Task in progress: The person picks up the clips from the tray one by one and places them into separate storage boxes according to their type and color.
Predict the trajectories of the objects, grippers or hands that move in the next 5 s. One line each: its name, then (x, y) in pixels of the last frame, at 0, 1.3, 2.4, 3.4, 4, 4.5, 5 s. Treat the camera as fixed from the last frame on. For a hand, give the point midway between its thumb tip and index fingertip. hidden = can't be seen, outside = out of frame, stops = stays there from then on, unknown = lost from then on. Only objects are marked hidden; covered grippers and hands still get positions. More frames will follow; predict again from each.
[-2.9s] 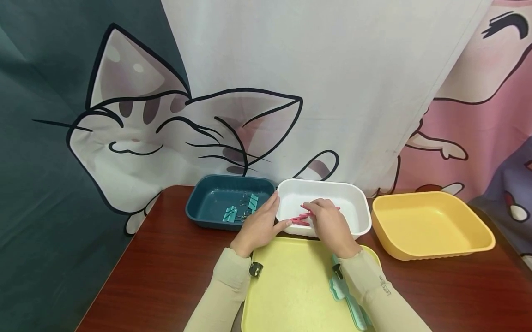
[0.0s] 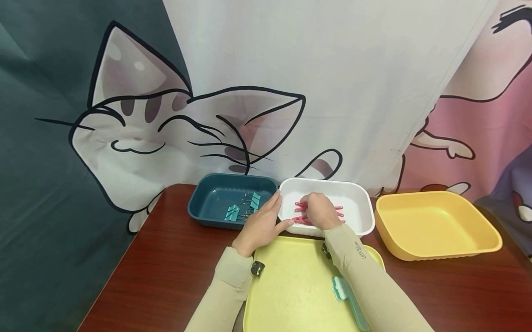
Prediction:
right hand: (305, 206) (309, 199) (342, 221) (357, 283) stops

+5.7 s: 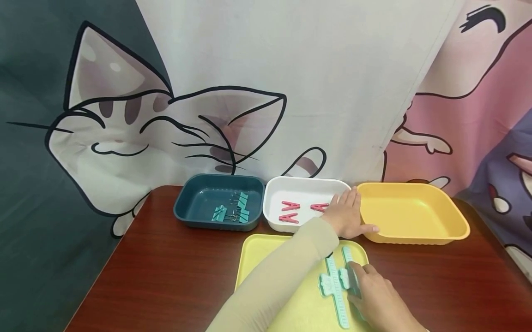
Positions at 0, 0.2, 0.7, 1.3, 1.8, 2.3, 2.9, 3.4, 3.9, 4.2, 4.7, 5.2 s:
long mint-green sealing clip: (352, 279) (352, 279) (353, 276) (363, 276) (378, 276) (389, 267) (397, 249) (399, 236) (400, 224) (399, 220) (394, 213) (390, 212)
right hand: (349, 282) (350, 282) (354, 281) (365, 282) (382, 282) (394, 273) (402, 255) (407, 242) (407, 231) (408, 226) (401, 219) (393, 219)

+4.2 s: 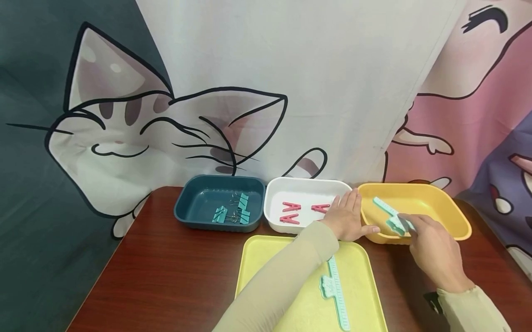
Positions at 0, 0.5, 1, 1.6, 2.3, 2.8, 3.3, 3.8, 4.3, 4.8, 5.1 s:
long mint-green sealing clip: (401, 220) (396, 214) (391, 212) (386, 214) (383, 217) stops
right hand: (409, 227) (403, 220) (394, 219) (389, 219) (390, 221) (389, 221) (388, 221) (390, 218) (394, 218) (394, 231) (386, 243)

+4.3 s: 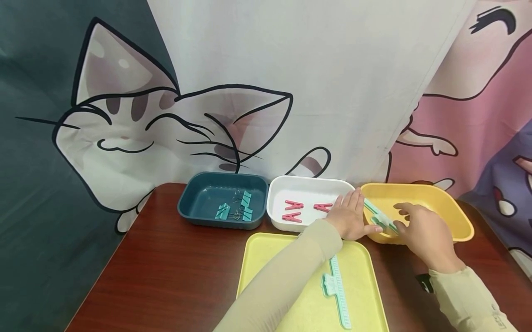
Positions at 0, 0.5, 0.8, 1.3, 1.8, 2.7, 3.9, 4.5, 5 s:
long mint-green sealing clip: (338, 285) (338, 285) (338, 285) (338, 285) (338, 285) (338, 285) (338, 287) (341, 287) (352, 286)
right hand: (397, 218) (397, 230) (388, 243) (368, 268) (348, 284) (333, 290) (334, 292) (340, 291) (352, 292)

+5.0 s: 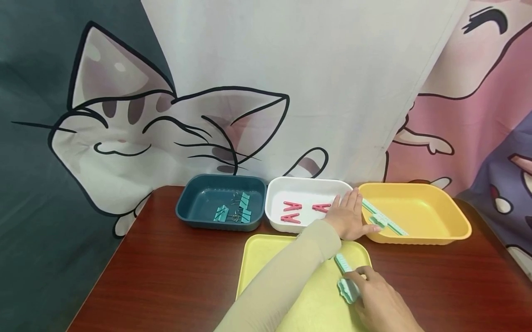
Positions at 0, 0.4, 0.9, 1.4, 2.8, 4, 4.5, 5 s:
long mint-green sealing clip: (352, 286) (360, 286) (375, 282) (386, 283) (408, 253) (412, 231) (411, 223) (411, 215)
right hand: (351, 292) (359, 291) (374, 289) (387, 289) (413, 259) (416, 237) (415, 230) (411, 224)

